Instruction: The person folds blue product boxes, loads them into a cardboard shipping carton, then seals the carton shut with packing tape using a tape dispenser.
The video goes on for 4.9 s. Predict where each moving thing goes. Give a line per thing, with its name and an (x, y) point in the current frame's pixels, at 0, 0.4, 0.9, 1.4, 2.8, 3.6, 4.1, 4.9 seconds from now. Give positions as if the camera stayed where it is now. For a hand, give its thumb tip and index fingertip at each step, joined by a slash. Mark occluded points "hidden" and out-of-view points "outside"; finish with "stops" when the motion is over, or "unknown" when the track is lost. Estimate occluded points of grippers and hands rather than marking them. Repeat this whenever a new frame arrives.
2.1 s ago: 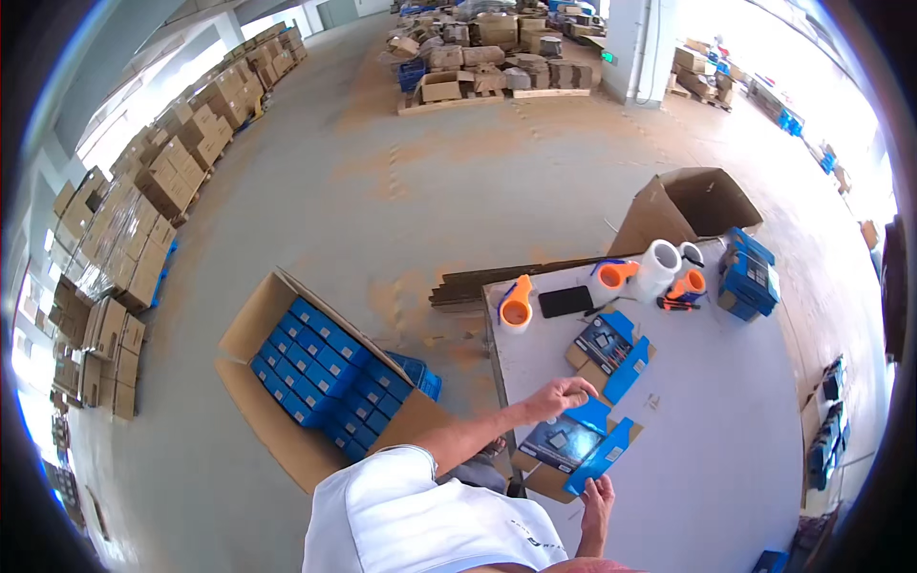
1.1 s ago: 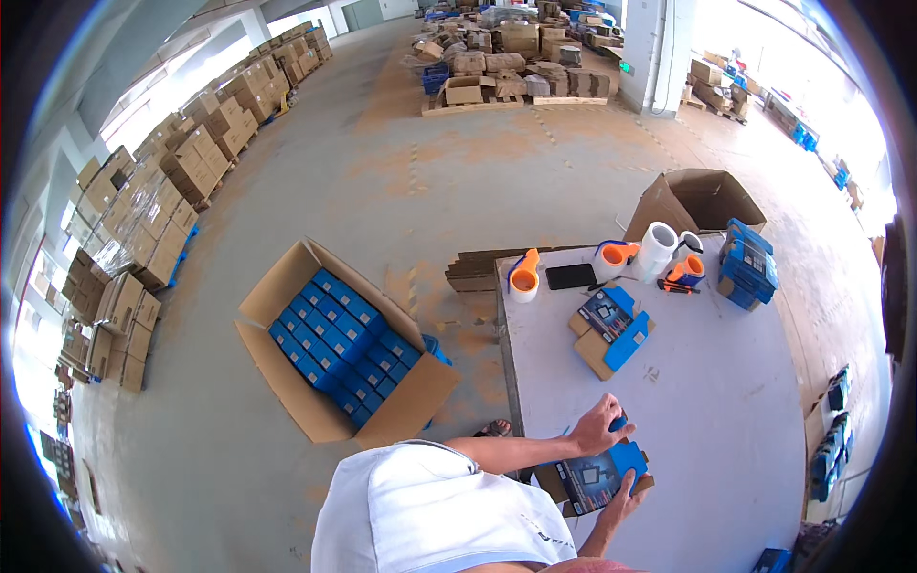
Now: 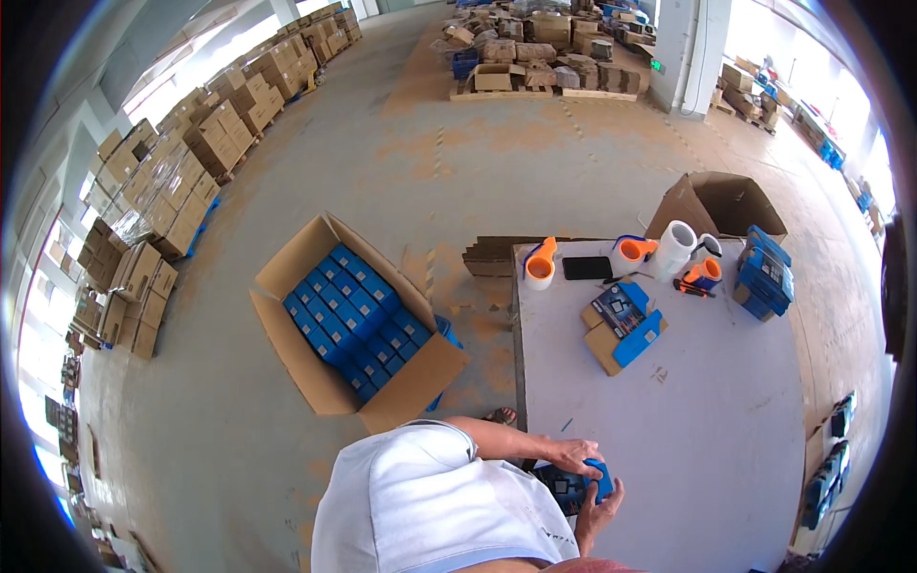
blue product box: (623, 324) (623, 324) (623, 324) (623, 324) (623, 324) (623, 324) (621, 334) (610, 465)
left hand: (596, 479)/(597, 463) (590, 472)/(592, 462) (573, 478)/(580, 467) (565, 482)/(570, 476) (596, 434)/(594, 435) (600, 388)/(598, 381) (609, 328)/(597, 298) (591, 453)/(611, 447)
right hand: (592, 484)/(608, 485) (596, 488)/(600, 490) (582, 483)/(590, 480) (575, 487)/(581, 486) unknown

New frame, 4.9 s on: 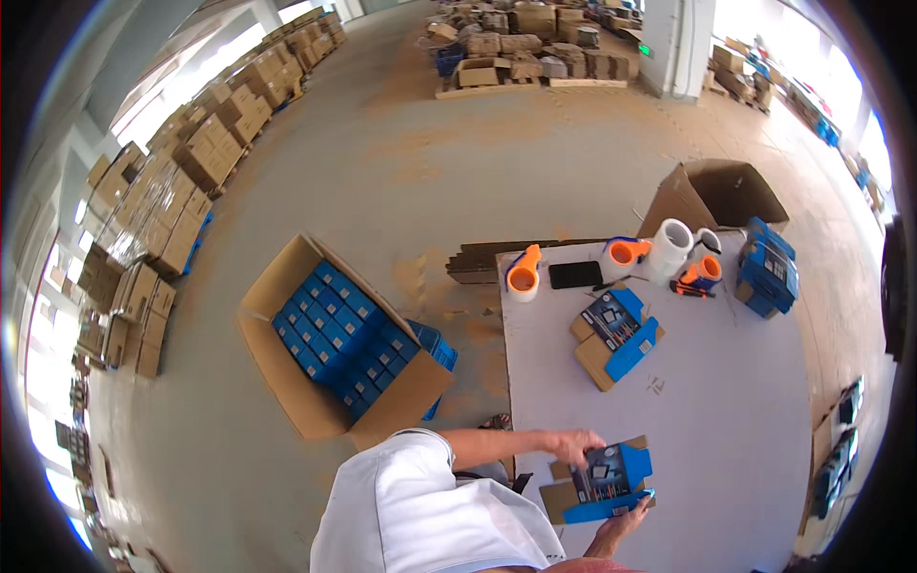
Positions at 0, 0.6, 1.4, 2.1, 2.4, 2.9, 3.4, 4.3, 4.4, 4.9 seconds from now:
blue product box: (605, 480) (579, 501) (567, 493) (567, 492) (567, 495) (562, 493) (552, 490) (611, 451) (619, 470) hidden
left hand: (583, 470)/(604, 463) (612, 475)/(606, 480) (601, 453)/(592, 448) (590, 479)/(595, 460) (588, 484)/(583, 473) (588, 471)/(584, 466) (567, 485)/(570, 473) (594, 404)/(600, 403) (610, 414)/(615, 417) (617, 455)/(617, 458)
right hand: (649, 498)/(644, 495) (631, 497)/(637, 493) (604, 491)/(603, 503) (592, 489)/(604, 486) (591, 493)/(594, 489) (594, 490)/(597, 490) (575, 494)/(582, 488) (579, 507)/(579, 494) (582, 507)/(580, 494) outside

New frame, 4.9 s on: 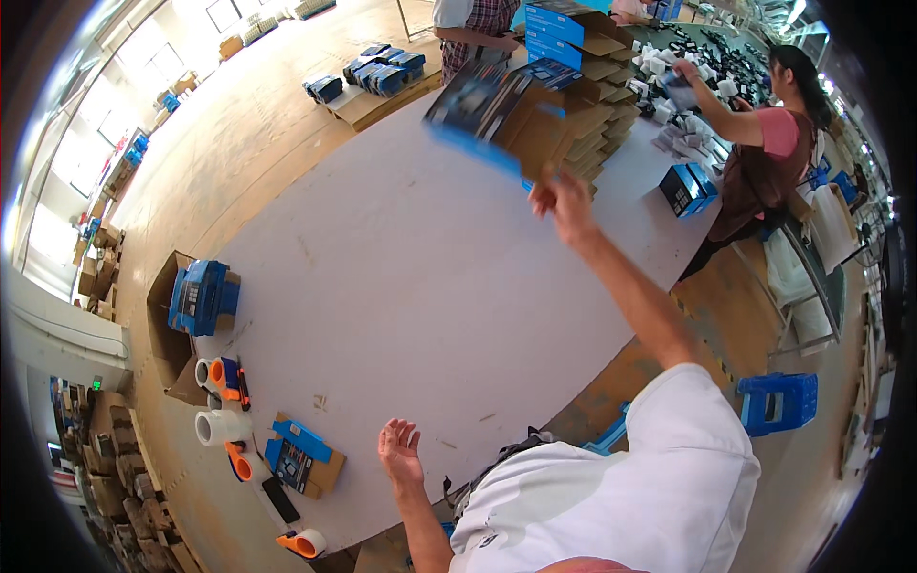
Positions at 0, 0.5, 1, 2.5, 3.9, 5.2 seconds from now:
blue product box: (497, 117) (550, 59) stops
blue product box: (301, 458) (301, 458) (301, 458) (439, 434) (456, 440) (460, 450)
left hand: (386, 429)/(392, 422) (390, 442)/(393, 441) (327, 475)/(316, 485) (425, 438)/(413, 425) (405, 427)/(413, 424) (448, 437)/(437, 430)
right hand: (548, 166)/(541, 185) (581, 120)/(571, 134) (518, 387)/(520, 389) (441, 383)/(440, 366) (445, 403)/(456, 391) (451, 430)/(450, 419)

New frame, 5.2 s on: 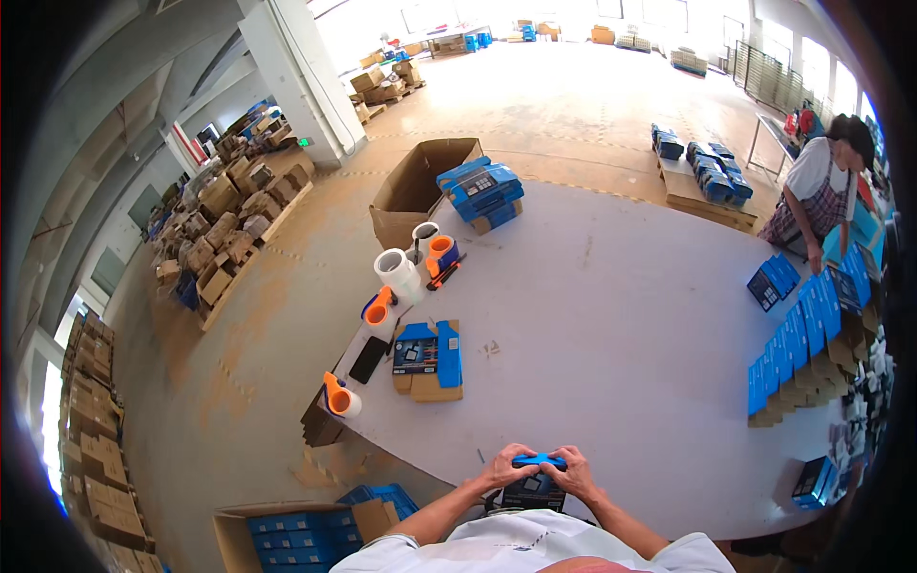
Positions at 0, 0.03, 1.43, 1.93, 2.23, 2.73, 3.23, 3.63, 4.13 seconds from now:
blue product box: (532, 481) (531, 482) (718, 325) (847, 272) (847, 272) hidden hidden hidden hidden
blue product box: (427, 358) (427, 358) (427, 358) (427, 358) (427, 358) (427, 358) (432, 363) (478, 385) (543, 460)
left hand: (535, 466)/(533, 453) (535, 467)/(534, 455) (525, 405)/(531, 405) (519, 423)/(520, 423) (503, 424)/(503, 426) (428, 383)/(406, 375) (416, 375)/(388, 369) (456, 408)/(457, 394) (535, 434)/(541, 422)
right hand: (546, 464)/(552, 457) (545, 465)/(552, 458) (738, 401)/(728, 400) (847, 335)/(841, 333) (831, 355)/(826, 347) (589, 491)/(588, 489) (597, 476)/(596, 477) (583, 438)/(585, 433) (587, 419)/(591, 413)

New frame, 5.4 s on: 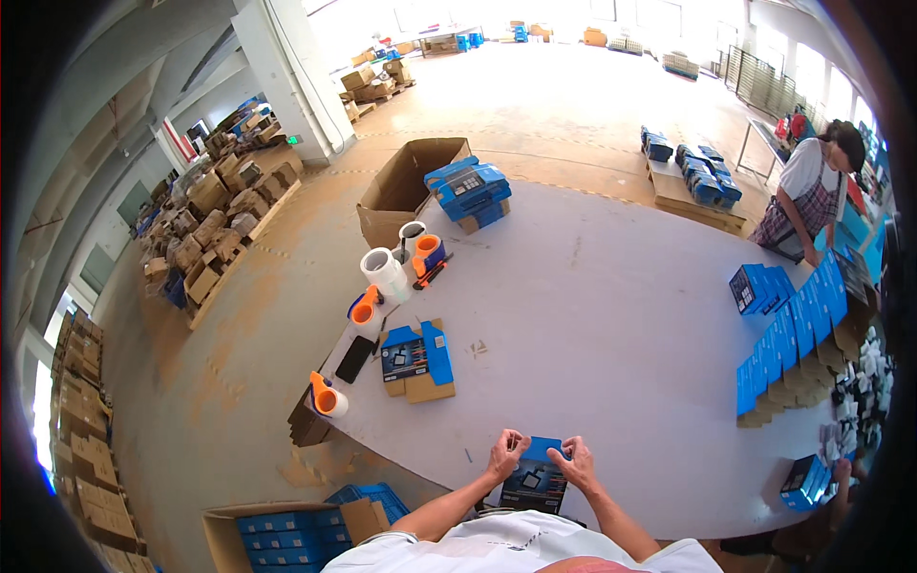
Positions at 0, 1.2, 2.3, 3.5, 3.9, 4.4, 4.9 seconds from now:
blue product box: (536, 477) (528, 485) (644, 402) (717, 383) stops
blue product box: (415, 358) (415, 358) (415, 358) (415, 358) (413, 363) (512, 412) (533, 448)
left hand: (528, 437)/(520, 439) (523, 469)/(523, 460) (517, 419)/(518, 418) (409, 378)/(384, 376) (400, 377)/(382, 376) (476, 431)/(478, 421) (526, 431)/(529, 418)
right hand: (553, 449)/(567, 445) (536, 470)/(543, 460) (656, 437)/(655, 433) (583, 475)/(582, 479) (581, 472)/(580, 478) (566, 407)/(567, 405) (573, 418)/(573, 415)

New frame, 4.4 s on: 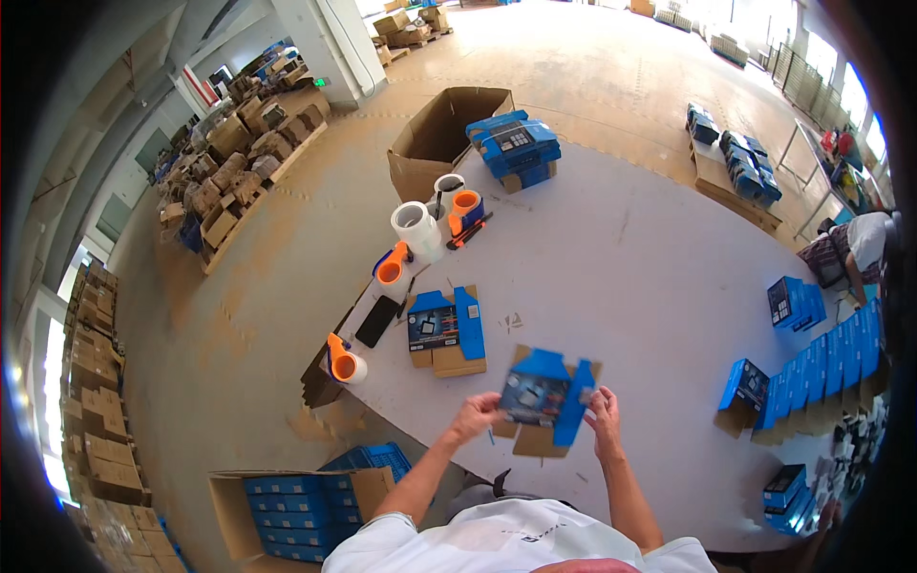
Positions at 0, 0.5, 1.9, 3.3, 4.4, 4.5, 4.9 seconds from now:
blue product box: (545, 398) (562, 441) (547, 468) (537, 472) (595, 412) (613, 414) (753, 380)
left hand: (504, 411)/(507, 402) (558, 422)/(563, 408) (549, 423)/(539, 417) (545, 447)/(543, 436) (548, 381)/(551, 374) (558, 383)/(560, 375) (533, 410)/(533, 409)
right hand: (599, 398)/(598, 394) (603, 410)/(603, 406) (569, 441)/(584, 438) (560, 449)/(564, 442) (594, 447)/(591, 436) (608, 448)/(604, 437) (732, 413)/(728, 408)

